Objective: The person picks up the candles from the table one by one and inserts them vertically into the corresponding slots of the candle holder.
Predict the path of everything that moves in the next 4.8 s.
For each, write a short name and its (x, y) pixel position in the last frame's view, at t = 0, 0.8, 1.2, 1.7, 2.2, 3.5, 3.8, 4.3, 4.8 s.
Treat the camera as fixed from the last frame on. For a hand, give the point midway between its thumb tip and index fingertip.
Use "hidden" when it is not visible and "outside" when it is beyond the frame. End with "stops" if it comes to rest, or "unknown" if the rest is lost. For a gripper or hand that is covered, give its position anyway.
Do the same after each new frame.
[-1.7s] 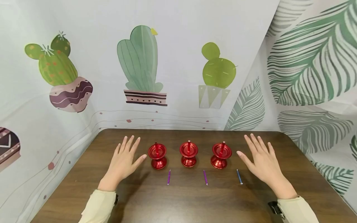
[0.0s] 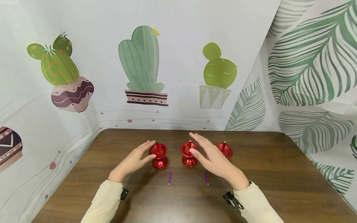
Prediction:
purple candle: (170, 178) (170, 178) (170, 178) (169, 174) (168, 171) (157, 139) stops
left hand: (155, 149) (157, 152) (157, 152) (157, 152) (157, 152) (157, 152) (157, 152) (154, 148) (157, 141)
right hand: (192, 144) (168, 162) (169, 172) (169, 173) (172, 170) (157, 141) (157, 143) (161, 144) (177, 142)

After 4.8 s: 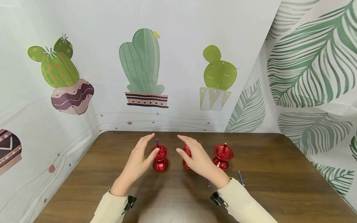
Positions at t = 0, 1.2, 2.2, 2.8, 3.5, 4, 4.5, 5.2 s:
purple candle: (208, 182) (208, 182) (208, 182) (205, 179) (201, 159) (197, 145) (191, 137) (191, 138)
left hand: (158, 143) (189, 150) stops
right hand: (178, 144) (202, 161) (207, 177) (207, 183) (204, 164) (197, 143) (193, 136) (193, 138)

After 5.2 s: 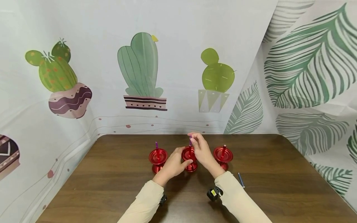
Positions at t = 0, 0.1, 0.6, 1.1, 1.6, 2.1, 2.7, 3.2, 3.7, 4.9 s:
blue candle: (241, 180) (241, 180) (241, 180) (241, 180) (241, 180) (241, 180) (241, 180) (241, 180) (240, 177) (233, 140)
left hand: (189, 154) (189, 154) (189, 152) (193, 148) (215, 150) (221, 152) (222, 154) stops
right hand: (192, 140) (191, 140) (192, 141) (203, 145) (232, 147) (241, 156) (240, 165) (239, 177) (241, 180) (233, 145)

